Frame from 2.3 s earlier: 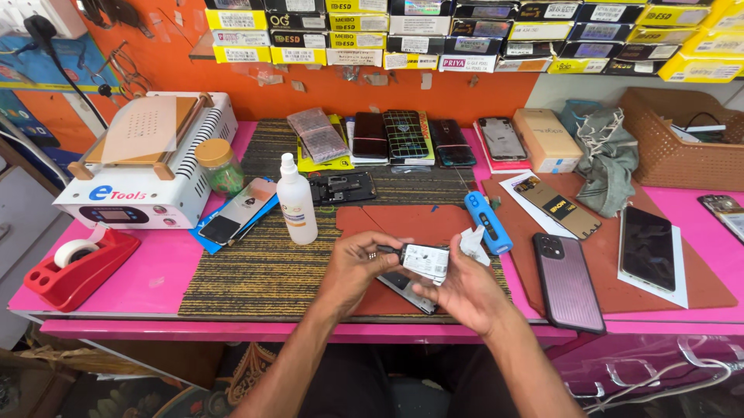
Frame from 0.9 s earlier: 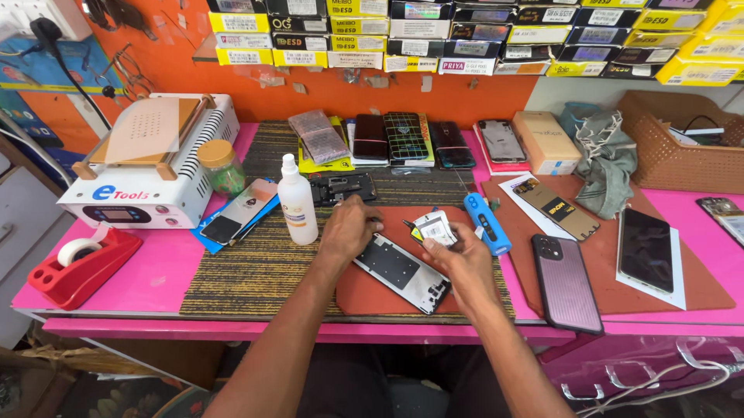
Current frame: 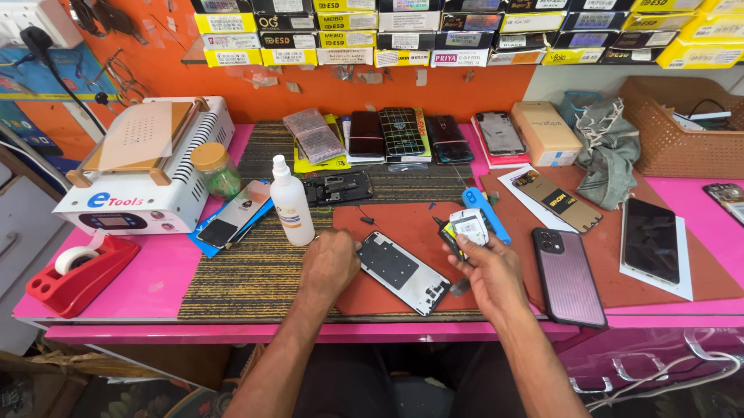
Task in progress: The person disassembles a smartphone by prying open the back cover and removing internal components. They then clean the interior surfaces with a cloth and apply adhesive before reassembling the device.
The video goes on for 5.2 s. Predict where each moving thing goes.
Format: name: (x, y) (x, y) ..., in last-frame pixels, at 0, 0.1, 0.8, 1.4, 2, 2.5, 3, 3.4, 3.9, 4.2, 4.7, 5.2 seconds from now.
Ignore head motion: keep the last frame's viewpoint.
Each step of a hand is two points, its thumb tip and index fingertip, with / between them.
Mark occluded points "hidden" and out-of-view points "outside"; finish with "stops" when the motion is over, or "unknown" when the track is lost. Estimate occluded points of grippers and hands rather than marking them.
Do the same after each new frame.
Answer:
crumpled glue tube with yellow label: (463, 231) (466, 231) (375, 255) (331, 264) (334, 261) (333, 261) (334, 261) (332, 263) (289, 266) (278, 263) (267, 270) (267, 270)
small black glue cap: (367, 219) (367, 219) (367, 219) (369, 214) (362, 230) (359, 232) (357, 237) (352, 243) (311, 247) (299, 245) stops
small white cleaning cloth: (470, 241) (470, 241) (470, 241) (470, 241) (470, 241) (470, 241) (470, 241) (470, 241) (465, 240) (462, 240) (479, 240) (446, 228)
left hand: (357, 243)/(347, 251) (358, 243)/(346, 251) (363, 255)/(360, 247) (328, 264)/(334, 245) (328, 266)/(337, 244) (327, 267)/(335, 244) (328, 266)/(336, 246) (323, 268)/(335, 248) (283, 263)/(285, 246) (283, 261)/(258, 250) (354, 292)/(361, 248) (383, 292)/(387, 221)
right hand: (462, 239)/(460, 229) (466, 236)/(463, 227) (393, 271)/(389, 242) (369, 214)/(364, 208) (368, 222)/(361, 221) (367, 225)/(360, 224) (368, 228)/(360, 224) (362, 233)/(364, 232) (426, 222)/(429, 216) (475, 245)/(473, 241) (474, 214)/(463, 224) (447, 227)/(453, 229)

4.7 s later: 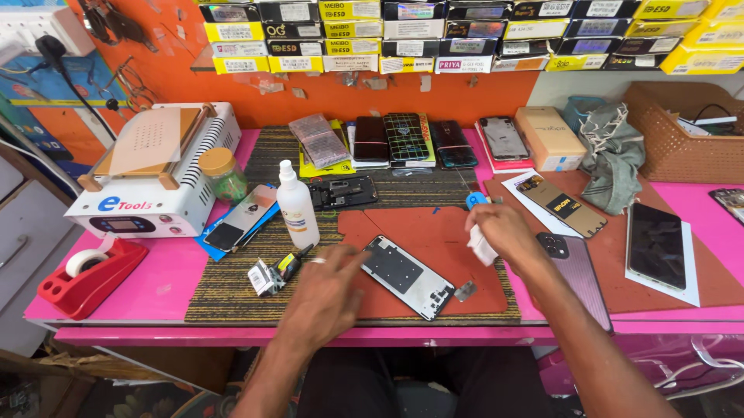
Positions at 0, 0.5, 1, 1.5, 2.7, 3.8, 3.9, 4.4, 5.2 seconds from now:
small white cleaning cloth: (481, 245) (448, 233) (457, 238) (436, 222) (417, 257) (415, 253) (395, 256) (388, 262) (457, 262)
left hand: (357, 296)/(364, 253) (386, 297)/(390, 225) (402, 307)/(385, 235) (403, 305)/(385, 235) (414, 264)/(406, 230) (383, 304)/(376, 282) stops
right hand: (476, 218)/(466, 229) (450, 232)/(455, 233) (457, 229)/(454, 231) (432, 226)/(435, 226) (447, 260)/(443, 235) (419, 258)/(414, 251) (399, 250)/(396, 248) (382, 258)/(381, 253) (448, 254)/(449, 251)

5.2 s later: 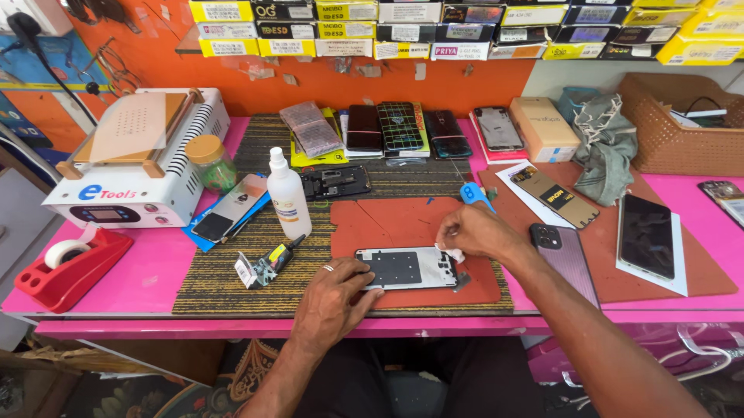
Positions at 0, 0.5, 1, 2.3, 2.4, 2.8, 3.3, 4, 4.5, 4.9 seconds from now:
small white cleaning cloth: (452, 252) (369, 245) (445, 240) (457, 240) stops
small metal razor blade: (462, 281) (462, 281) (462, 281) (462, 281) (460, 279) (465, 295) (452, 257) (444, 250) (442, 238) (422, 227)
left hand: (378, 293)/(371, 276) (376, 293)/(370, 275) (375, 291)/(371, 274) (433, 245)/(413, 245) (434, 245)/(415, 244) (407, 236)/(404, 236) (429, 246)/(426, 244) (385, 219)/(377, 224) (408, 271)/(401, 252) (399, 239)/(420, 232)
right hand: (443, 244)/(444, 241) (364, 247)/(364, 239) (437, 246)/(439, 236) (480, 259)/(470, 241) (473, 277)/(462, 257) (483, 288)/(469, 286) (462, 252)/(462, 240) (446, 251)/(447, 246) (448, 237)/(447, 224) (426, 218)/(429, 206)

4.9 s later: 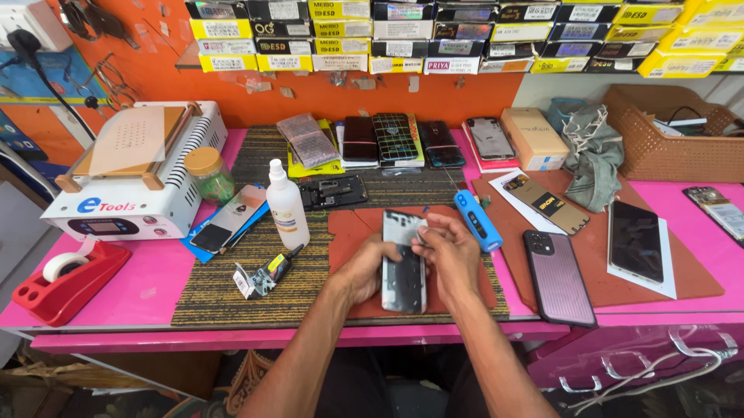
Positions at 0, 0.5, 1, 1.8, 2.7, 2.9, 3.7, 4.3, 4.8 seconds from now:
small metal razor blade: (421, 236) (402, 211) (408, 220) (409, 225) (409, 217) (408, 219) (410, 219) (407, 237) (402, 251)
left hand: (398, 248)/(418, 241) (393, 219)/(422, 229) (399, 222)/(421, 233) (398, 222)/(416, 236) (399, 220)/(422, 230) (398, 220)/(421, 230) (398, 221)/(421, 231) (400, 220)/(429, 212) (399, 221)/(429, 211)
right hand: (425, 227)/(427, 215) (406, 209)/(405, 196) (413, 217)/(412, 210) (411, 223)/(409, 216) (415, 217)/(415, 209) (412, 217)/(412, 209) (414, 218)/(413, 210) (407, 233)/(406, 225) (403, 251)/(401, 243)

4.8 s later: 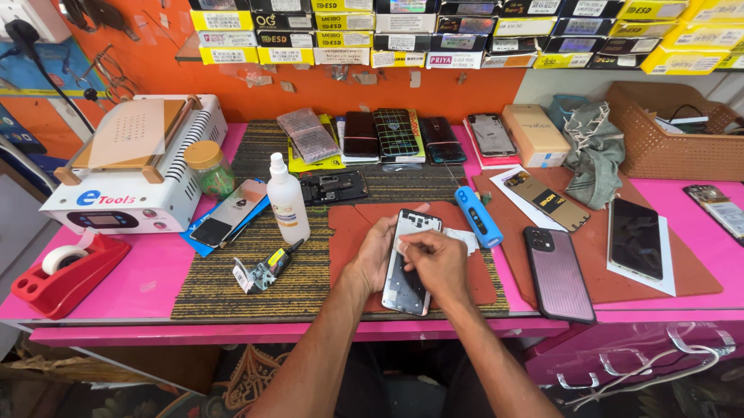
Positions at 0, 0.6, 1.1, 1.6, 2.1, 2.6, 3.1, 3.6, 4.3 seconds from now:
small metal razor blade: (402, 246) (397, 261) (395, 267) (393, 272) (393, 278) (390, 284) (430, 270) (469, 279) (469, 279)
right hand: (402, 247)/(400, 238) (399, 261)/(397, 252) (397, 268)/(395, 259) (398, 273)/(396, 264) (397, 276)/(395, 267) (394, 285)/(391, 277) (438, 268)/(431, 263) (397, 231)/(403, 208) (378, 327)/(383, 298)

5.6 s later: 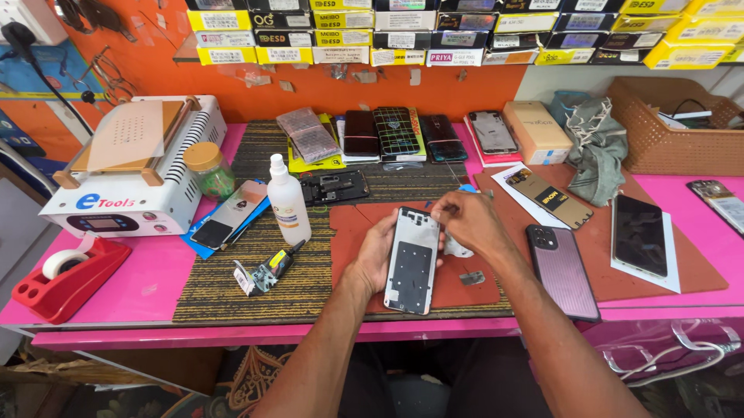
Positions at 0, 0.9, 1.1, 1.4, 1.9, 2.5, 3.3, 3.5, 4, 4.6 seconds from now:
silver and black phone frame: (413, 261) (412, 265) (412, 264) (414, 265) (380, 264) (406, 286) (415, 289) (415, 288) (425, 270) (417, 269)
small metal razor blade: (472, 279) (472, 279) (472, 279) (472, 279) (473, 281) (470, 283) (461, 261) (464, 251) (425, 230) (403, 223)
left hand: (397, 208)/(438, 224) (396, 211)/(435, 228) (396, 209)/(438, 226) (409, 213)/(439, 232) (354, 227)/(357, 223) (372, 279)/(360, 271) (422, 251)/(410, 252) (432, 272)/(412, 253) (410, 230)/(419, 223) (392, 226)/(404, 218)
right hand: (435, 214)/(437, 215) (445, 238)/(442, 225) (452, 227)/(448, 223) (438, 229)/(438, 233) (470, 282)/(471, 265) (475, 287)/(477, 277) (458, 266)/(459, 259) (463, 257)/(461, 247) (429, 234)/(431, 218) (409, 225)/(410, 214)

